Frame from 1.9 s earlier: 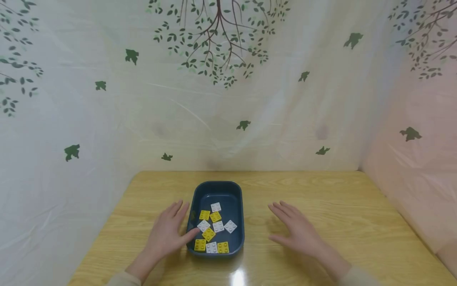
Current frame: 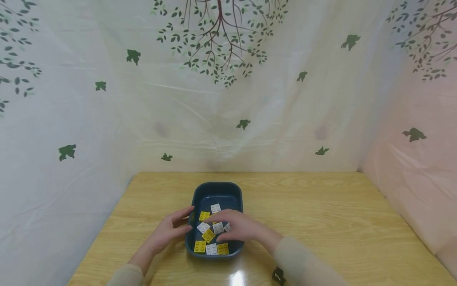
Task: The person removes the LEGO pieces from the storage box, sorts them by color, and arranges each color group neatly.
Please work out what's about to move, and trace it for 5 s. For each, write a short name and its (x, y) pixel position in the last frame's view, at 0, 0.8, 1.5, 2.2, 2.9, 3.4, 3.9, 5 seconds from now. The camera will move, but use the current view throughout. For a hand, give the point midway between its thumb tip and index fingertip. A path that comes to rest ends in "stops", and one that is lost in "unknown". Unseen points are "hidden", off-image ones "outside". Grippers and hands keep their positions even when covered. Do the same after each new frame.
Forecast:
yellow square LEGO brick: (208, 236) (209, 241) (209, 242) (208, 239) (221, 231) (234, 224) (252, 218) (257, 202)
left hand: (194, 216) (194, 221) (194, 221) (194, 219) (195, 219) (195, 219) (195, 219) (197, 205)
right hand: (211, 231) (209, 242) (208, 243) (206, 241) (218, 230) (233, 224) (250, 217) (256, 201)

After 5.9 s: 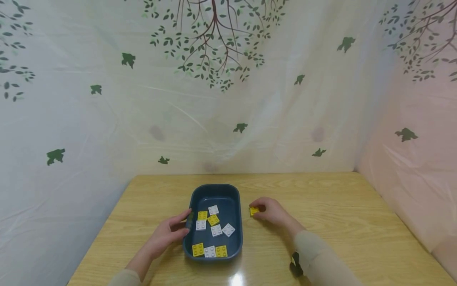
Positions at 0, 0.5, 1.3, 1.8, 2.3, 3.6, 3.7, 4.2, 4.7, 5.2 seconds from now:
yellow square LEGO brick: (198, 249) (198, 249) (198, 249) (198, 249) (198, 249) (198, 249) (198, 249) (204, 268) (202, 260) (199, 253)
left hand: (192, 218) (192, 218) (192, 218) (192, 220) (192, 223) (192, 231) (192, 231) (193, 231) (192, 226) (192, 223)
right hand: (253, 211) (252, 210) (242, 206) (219, 223) (204, 239) (201, 262) (202, 262) (202, 265) (201, 258) (199, 250)

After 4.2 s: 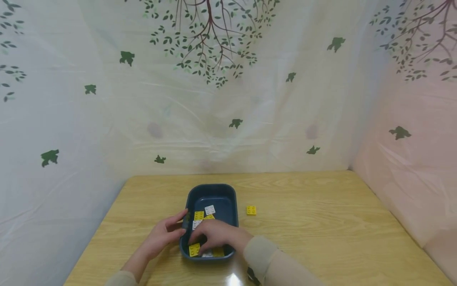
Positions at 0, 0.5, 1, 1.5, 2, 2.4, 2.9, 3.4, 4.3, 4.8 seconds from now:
yellow square LEGO brick: (194, 249) (192, 243) (191, 237) (196, 227) (216, 218) (233, 213) (249, 212) (260, 207) stops
right hand: (195, 249) (194, 243) (193, 236) (197, 227) (217, 218) (234, 213) (251, 211) (262, 207) stops

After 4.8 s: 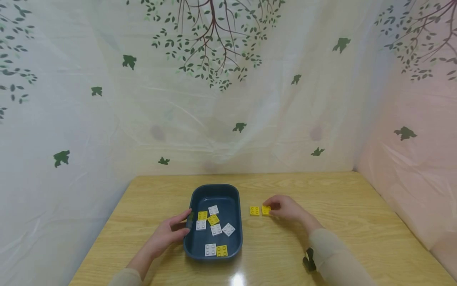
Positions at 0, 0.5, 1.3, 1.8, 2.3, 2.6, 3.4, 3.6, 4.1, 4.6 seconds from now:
right hand: (267, 209) (265, 208) (260, 201) (230, 216) (217, 237) (217, 244) (220, 248) stops

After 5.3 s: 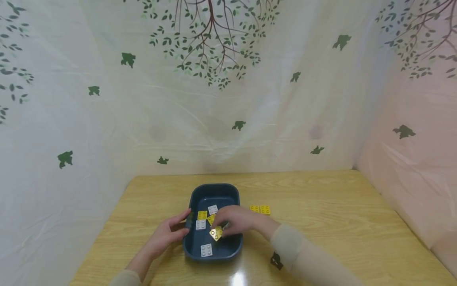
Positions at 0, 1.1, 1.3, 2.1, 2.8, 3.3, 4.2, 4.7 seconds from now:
yellow square LEGO brick: (216, 233) (248, 205) (257, 205) (279, 209) (277, 211) (275, 208) stops
right hand: (217, 232) (249, 206) (259, 206) (281, 209) (279, 211) (277, 208) stops

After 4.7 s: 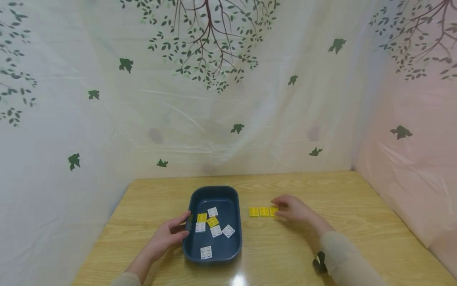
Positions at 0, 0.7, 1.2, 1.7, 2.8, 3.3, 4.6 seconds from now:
yellow square LEGO brick: (213, 222) (213, 222) (213, 222) (213, 222) (211, 219) (212, 224) (214, 232)
right hand: (274, 208) (243, 207) (220, 214) (208, 213) (210, 219) (212, 225) (212, 233)

